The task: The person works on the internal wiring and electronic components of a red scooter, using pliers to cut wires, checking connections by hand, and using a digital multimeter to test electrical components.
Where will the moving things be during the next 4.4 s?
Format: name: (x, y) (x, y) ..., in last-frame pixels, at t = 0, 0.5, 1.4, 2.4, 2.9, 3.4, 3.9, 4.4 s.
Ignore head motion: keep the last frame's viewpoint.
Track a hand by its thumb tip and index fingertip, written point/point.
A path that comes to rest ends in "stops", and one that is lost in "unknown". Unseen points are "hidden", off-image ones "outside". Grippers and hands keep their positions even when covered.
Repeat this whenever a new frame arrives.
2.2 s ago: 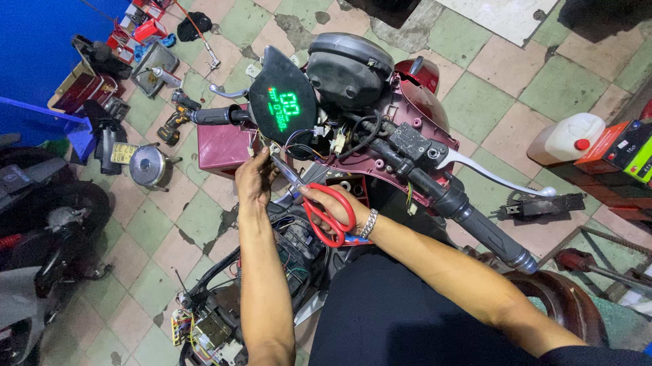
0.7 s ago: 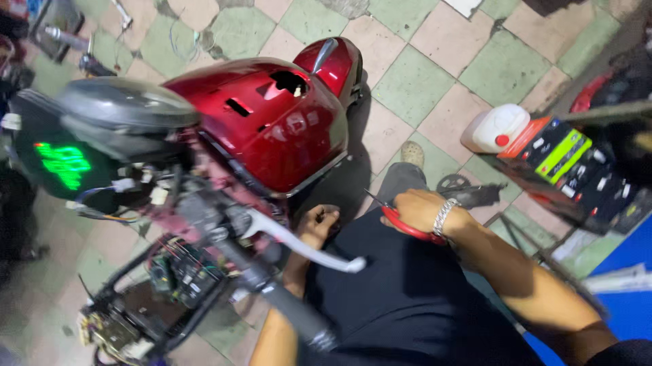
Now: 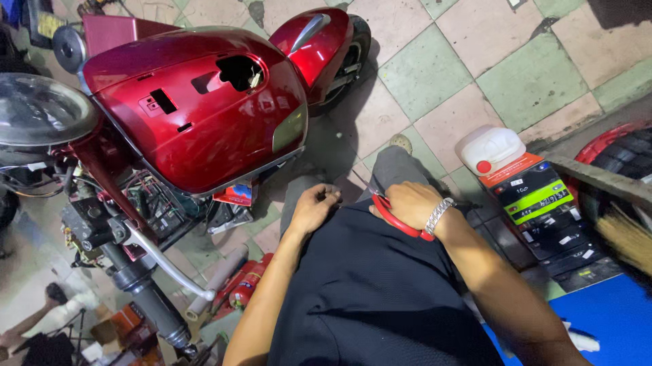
red-handled scissors: (389, 211) (382, 109) outside outside stops
red scooter front fairing panel: (199, 107) (199, 107) (199, 107) (199, 107) (199, 107) (202, 112) (196, 105) (183, 105)
left hand: (338, 195)/(338, 193) (354, 101)/(358, 108) outside outside (258, 106)/(263, 139) (230, 139)/(243, 190) (228, 135)/(238, 180) (252, 185)/(251, 181)
right hand: (372, 212)/(401, 212) (364, 107)/(382, 99) outside outside (196, 40)/(152, 20) (163, 67)/(134, 56) (160, 52)/(135, 43) (208, 174)/(185, 194)

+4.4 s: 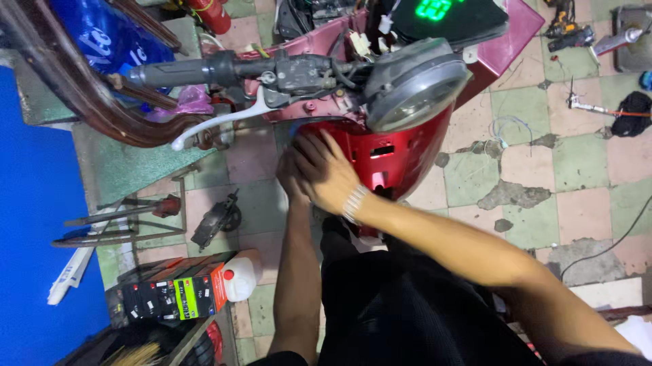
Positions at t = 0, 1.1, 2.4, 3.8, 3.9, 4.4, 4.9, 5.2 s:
red scooter front fairing panel: (379, 158) (386, 172) (396, 248) stops
left hand: (292, 151)/(297, 147) (297, 162)/(306, 160) (357, 207)/(356, 195) (352, 195)/(346, 193) (354, 196)/(348, 196) (373, 183)/(374, 190) (375, 172)/(374, 176) (369, 173)/(366, 181)
right hand: (302, 181)/(296, 153) (480, 111)/(461, 114) (395, 207)/(374, 190) (364, 195)/(361, 195) (363, 192)/(366, 199) (375, 181)/(375, 193) (378, 181)/(384, 193) (372, 189)/(368, 194)

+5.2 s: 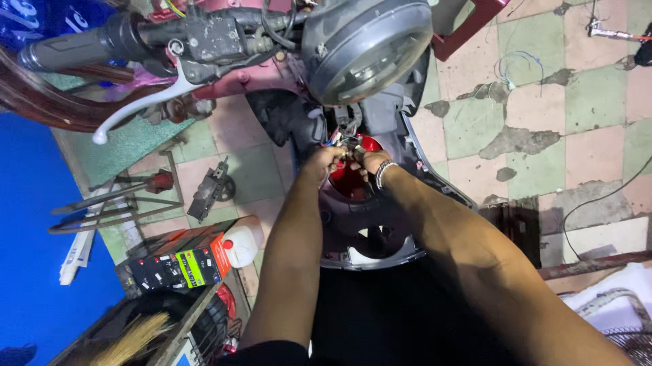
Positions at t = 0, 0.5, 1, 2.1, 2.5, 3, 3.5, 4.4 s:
left hand: (348, 138)/(346, 147) (343, 151)/(346, 158) (341, 150)/(337, 161) (352, 146)/(350, 153) (349, 145)/(351, 150) (346, 139)/(348, 147) (342, 141)/(344, 149) (341, 142)/(345, 148)
right hand: (357, 153)/(354, 159) (349, 144)/(353, 155) (350, 142)/(348, 148) (351, 160)/(351, 169) (354, 156)/(352, 156) (351, 144)/(350, 148) (343, 142)/(340, 145) (349, 142)/(346, 144)

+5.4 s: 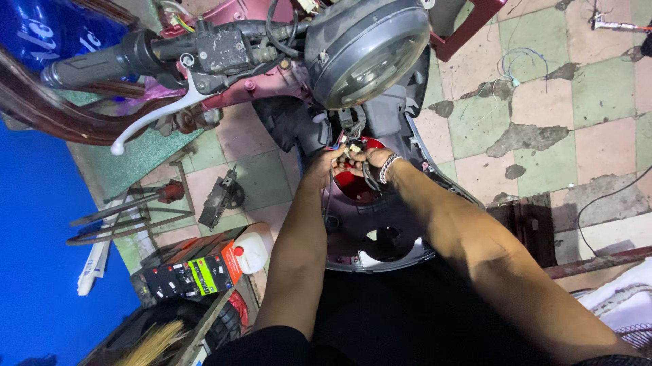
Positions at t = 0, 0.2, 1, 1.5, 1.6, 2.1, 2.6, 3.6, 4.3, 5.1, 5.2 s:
left hand: (342, 147)/(347, 153) (344, 146)/(350, 153) (340, 151)/(344, 151) (343, 150)/(347, 152) (343, 150)/(348, 153) (344, 148)/(347, 152) (345, 147)/(348, 151) (338, 162)/(347, 159) (351, 147)/(350, 153) (355, 157)/(354, 154) (359, 158)/(354, 151)
right hand: (352, 154)/(349, 155) (351, 150)/(348, 152) (361, 156)/(360, 161) (373, 149)/(370, 152) (375, 151)/(371, 153) (373, 152)/(371, 153) (373, 150)/(371, 155) (370, 153)/(366, 158) (365, 152)/(363, 155) (366, 159)/(363, 153) (367, 159)/(364, 152)

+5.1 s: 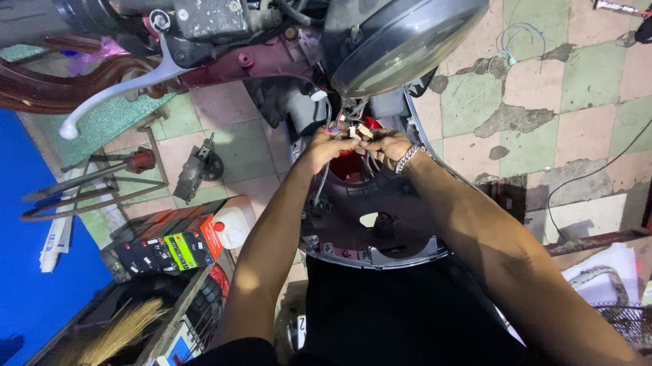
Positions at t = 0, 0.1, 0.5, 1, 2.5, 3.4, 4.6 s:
left hand: (352, 139)/(352, 135) (357, 141)/(351, 132) (351, 143)/(345, 136) (344, 130)/(346, 136) (349, 128)/(350, 132) stops
right hand: (364, 142)/(361, 135) (365, 142)/(362, 134) (372, 137)/(363, 144) (365, 125)/(362, 122) (355, 147)/(355, 141) (354, 145)/(354, 138) (352, 137)/(354, 144)

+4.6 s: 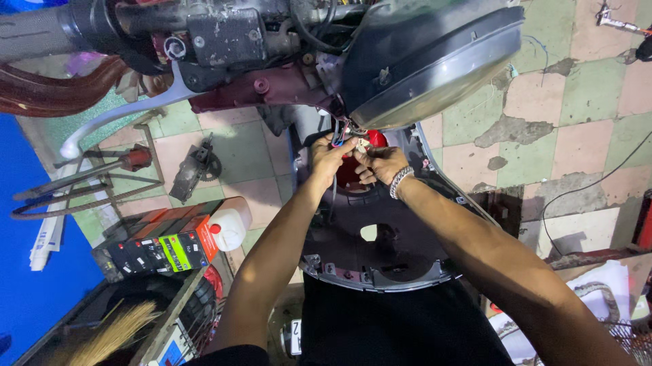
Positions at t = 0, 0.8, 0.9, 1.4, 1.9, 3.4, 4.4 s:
red scooter front fairing panel: (381, 234) (381, 234) (381, 234) (381, 234) (402, 238) (493, 210) (493, 210)
left hand: (355, 139)/(350, 140) (355, 142)/(354, 143) (355, 145)/(353, 147) (331, 157)/(332, 149) (267, 267)/(263, 259) outside outside
right hand: (357, 153)/(359, 158) (362, 145)/(357, 156) (361, 144)/(358, 156) (384, 148)/(399, 164) (456, 173)/(447, 164) outside outside

